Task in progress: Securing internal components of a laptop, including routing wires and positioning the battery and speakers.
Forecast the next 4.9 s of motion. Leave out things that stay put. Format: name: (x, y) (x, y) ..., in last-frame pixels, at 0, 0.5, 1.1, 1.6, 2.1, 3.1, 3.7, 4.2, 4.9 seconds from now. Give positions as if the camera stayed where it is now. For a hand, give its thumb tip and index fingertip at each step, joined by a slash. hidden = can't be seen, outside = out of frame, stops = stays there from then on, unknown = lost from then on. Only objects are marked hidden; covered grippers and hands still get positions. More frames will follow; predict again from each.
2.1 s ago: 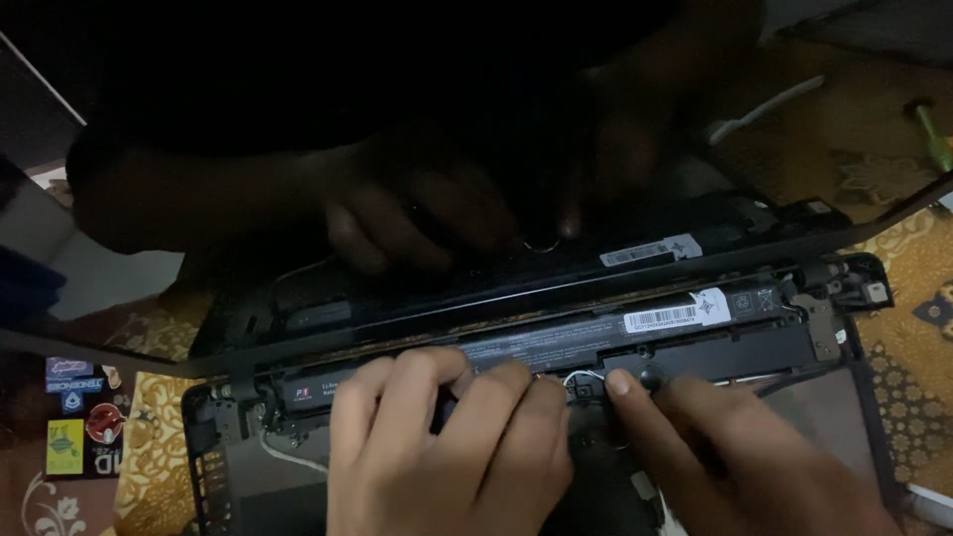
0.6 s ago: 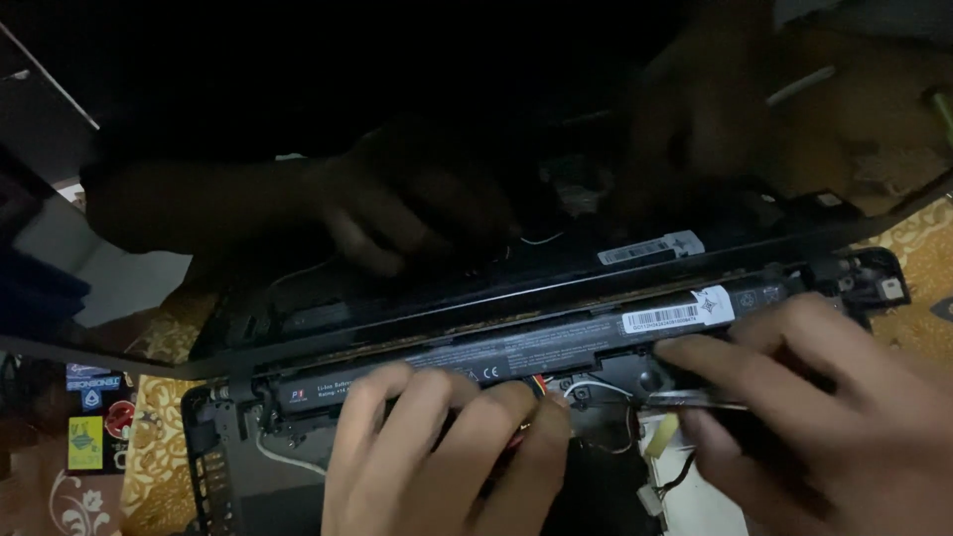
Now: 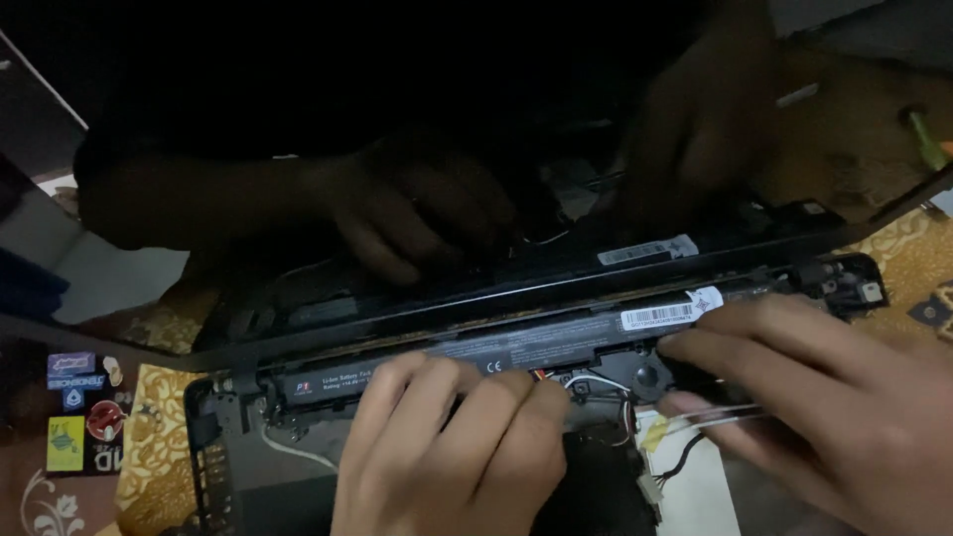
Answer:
metal tweezers: (722, 414) (703, 436) (701, 430) (690, 436) (689, 432) (692, 423) stops
black laptop speaker module: (649, 366) (639, 374) (633, 369) (634, 375) (640, 386) (645, 388) (638, 380) (639, 389) (642, 389)
white and black antenna wires: (584, 378) (583, 380) (584, 380) (586, 381) (597, 386) (584, 397) (593, 395) stops
left hand: (555, 408)/(561, 395) (536, 394)/(557, 397) (541, 394)/(556, 403) (547, 385)/(553, 402) (547, 380)/(573, 381) (589, 417)/(588, 378) (601, 446)/(611, 436) (578, 441)/(575, 445) (588, 414)/(600, 403)
right hand: (681, 422)/(670, 340) (658, 419)/(657, 351) (661, 426)/(658, 352) (667, 431)/(653, 357) (689, 421)/(635, 350) (687, 419)/(626, 353) (681, 412)/(627, 345) (680, 419)/(624, 349) (682, 423)/(627, 357)

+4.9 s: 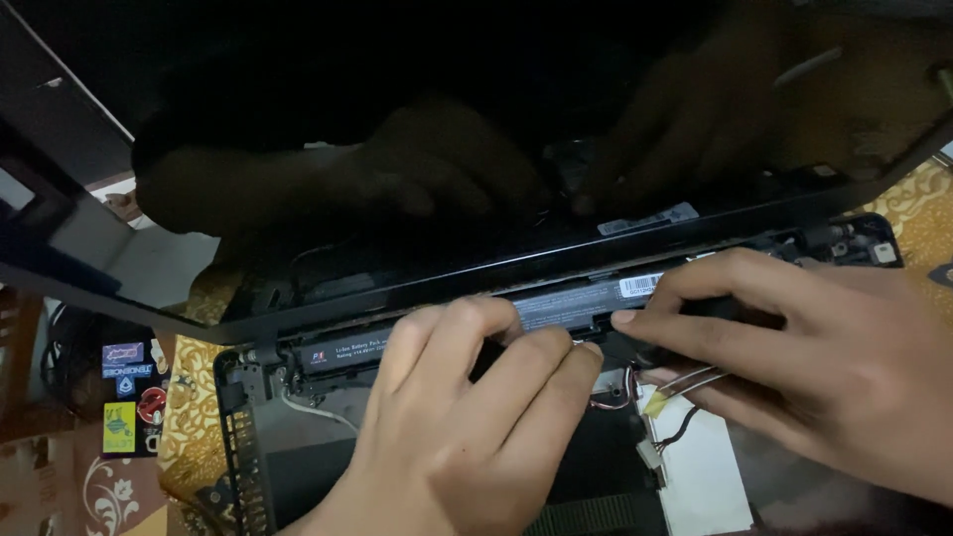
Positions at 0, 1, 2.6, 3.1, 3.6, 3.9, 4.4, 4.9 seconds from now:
metal tweezers: (691, 381) (696, 385) hidden hidden (697, 398) (677, 415) (671, 429) (697, 403)
white and black antenna wires: (587, 344) (567, 346) (582, 342) (588, 335) (590, 334) (588, 336) (595, 342) (602, 348)
left hand: (576, 365)/(588, 354) (564, 360)/(563, 336) (543, 340)/(560, 348) (558, 336)/(551, 360) (567, 343)/(566, 329) (555, 328)/(558, 349) (562, 351)/(588, 352) (587, 357)/(597, 342)

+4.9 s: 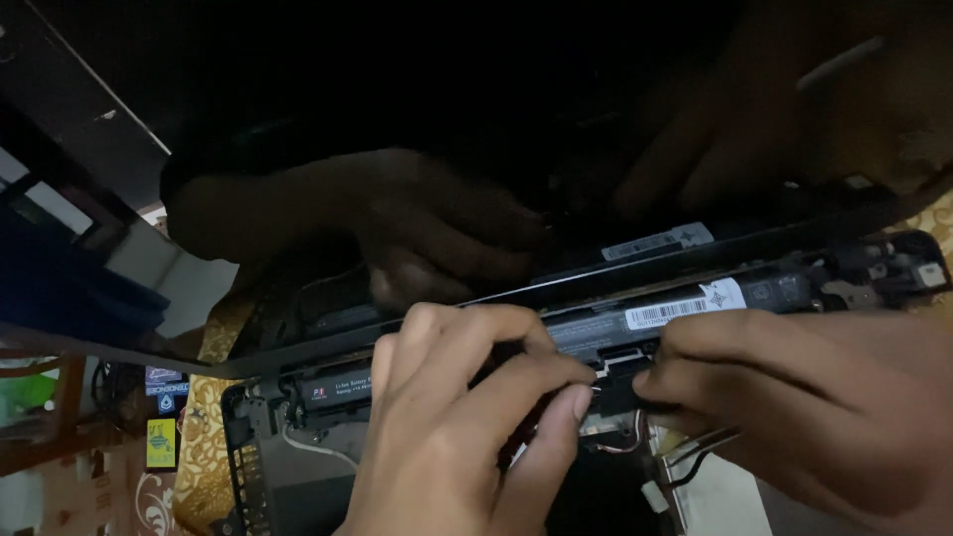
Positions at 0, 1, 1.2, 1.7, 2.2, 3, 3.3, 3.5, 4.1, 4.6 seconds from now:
metal tweezers: (706, 444) hidden hidden hidden hidden hidden hidden hidden hidden (742, 376)
black laptop speaker module: (633, 380) (712, 356) stops
right hand: (682, 433)/(648, 377) (685, 447)/(651, 393) (674, 434)/(642, 388) outside/(637, 386) (655, 462)/(645, 404) (657, 472)/(652, 405) (652, 461)/(635, 399) (674, 480)/(654, 385) (668, 454)/(646, 408) (780, 430)/(745, 336)

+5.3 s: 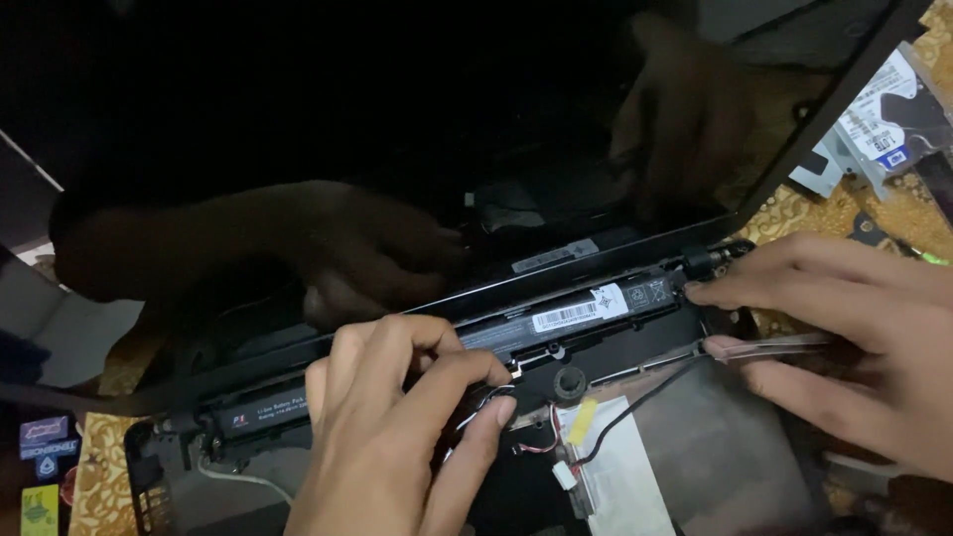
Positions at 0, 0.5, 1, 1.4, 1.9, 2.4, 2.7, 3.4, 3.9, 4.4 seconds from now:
metal tweezers: (774, 347) (769, 343) (770, 333) (748, 322) (741, 328) (770, 337) (776, 336) (762, 342) (763, 357) (775, 370)
left hand: (504, 407)/(503, 374) (526, 429)/(503, 382) (512, 404)/(507, 388) (505, 405)/(502, 386) (509, 407)/(506, 387) (503, 407)/(508, 384) (505, 410)/(503, 383) (505, 411)/(502, 383) (497, 420)/(493, 386) (503, 411)/(492, 376)
right hand: (736, 358)/(694, 282) (721, 354)/(701, 284) (708, 349)/(693, 289) (692, 350)/(687, 295) (680, 368)/(685, 284) (696, 374)/(695, 304) (708, 360)/(700, 306) (720, 360)/(700, 309) (733, 367)/(712, 323) (721, 370)/(711, 334)

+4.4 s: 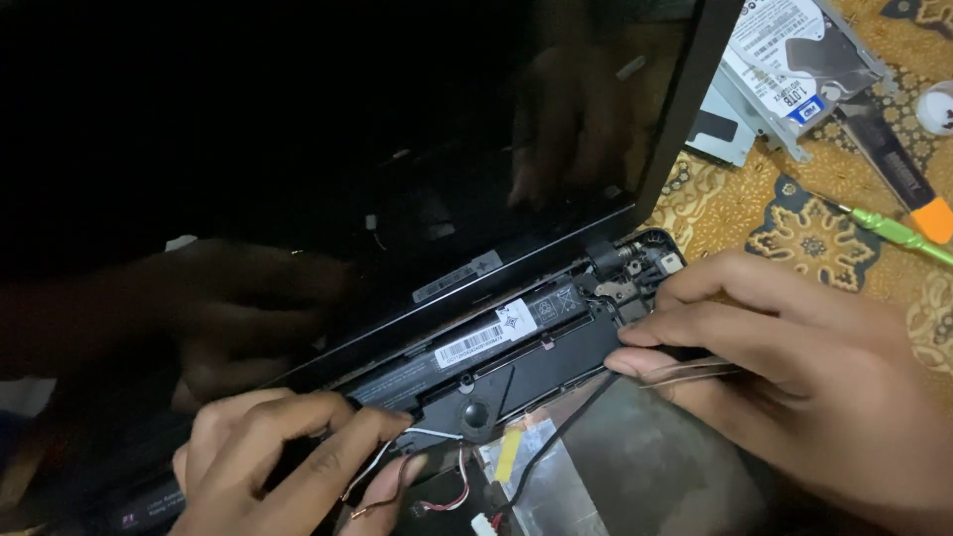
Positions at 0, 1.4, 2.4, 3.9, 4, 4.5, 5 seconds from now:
metal tweezers: (694, 372) (683, 406) (661, 435) (652, 448) (650, 449) (629, 478) (606, 509)
white and black antenna wires: (411, 430) (423, 431) (427, 430) (395, 432) (389, 437) (393, 436) (434, 422)
left hand: (416, 459)/(406, 418) (428, 462)/(408, 417) (417, 450)/(408, 427) (424, 447)/(412, 416) (418, 463)/(414, 425) (407, 485)/(407, 440) (400, 457)/(401, 454)
right hand: (639, 379)/(627, 339) (669, 392)/(607, 325) (648, 535)/(581, 334) (620, 516)/(571, 351) (628, 531)/(572, 351) (630, 465)/(536, 394) (617, 443)/(519, 395)

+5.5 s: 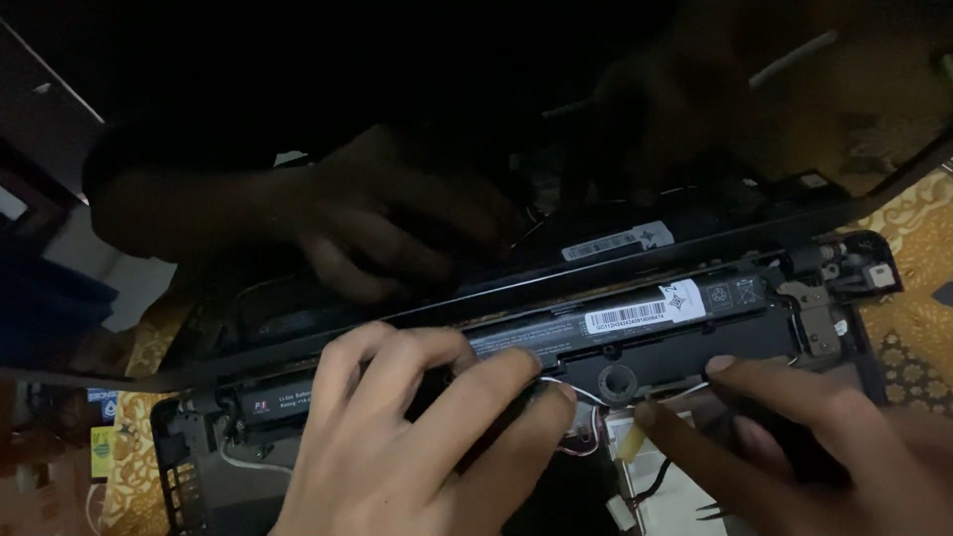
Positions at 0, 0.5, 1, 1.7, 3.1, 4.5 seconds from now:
metal tweezers: (712, 511) (700, 508) (696, 509) (778, 516) (712, 496) hidden
white and black antenna wires: (560, 381) (576, 389) (574, 392) (580, 393) (580, 405) (578, 396)
left hand: (558, 413)/(559, 399) (603, 482)/(561, 383) (554, 426)/(560, 377) (548, 424)/(562, 387) outside/(577, 399) (551, 433)/(549, 418)
right hand: (673, 454)/(697, 360) (650, 461)/(699, 368) (694, 473)/(660, 415) (751, 461)/(739, 340) (684, 520)/(651, 392) outside/(614, 426)

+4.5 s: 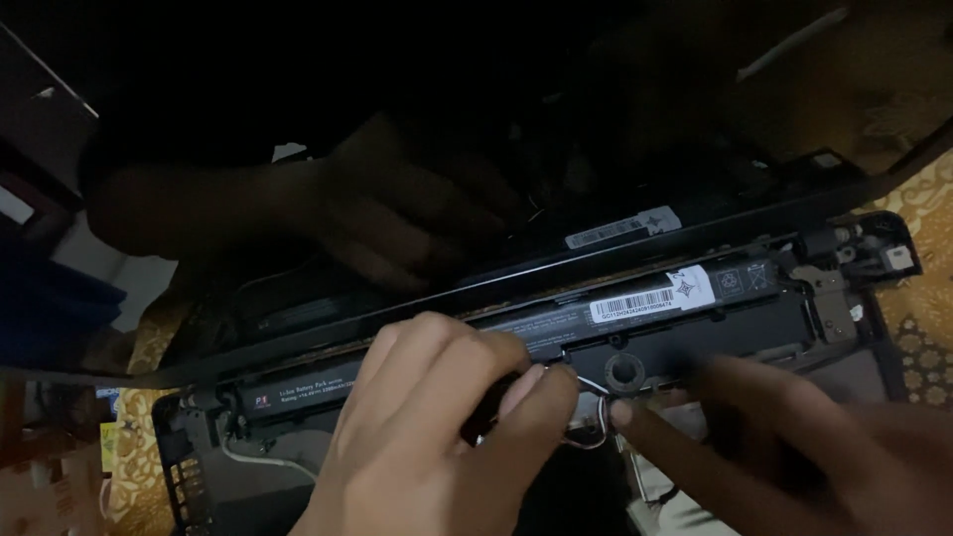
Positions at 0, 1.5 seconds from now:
white and black antenna wires: (587, 381) (545, 366)
left hand: (561, 416)/(559, 402) (543, 410)/(530, 406)
right hand: outside/(624, 411) (703, 407)/(691, 404)

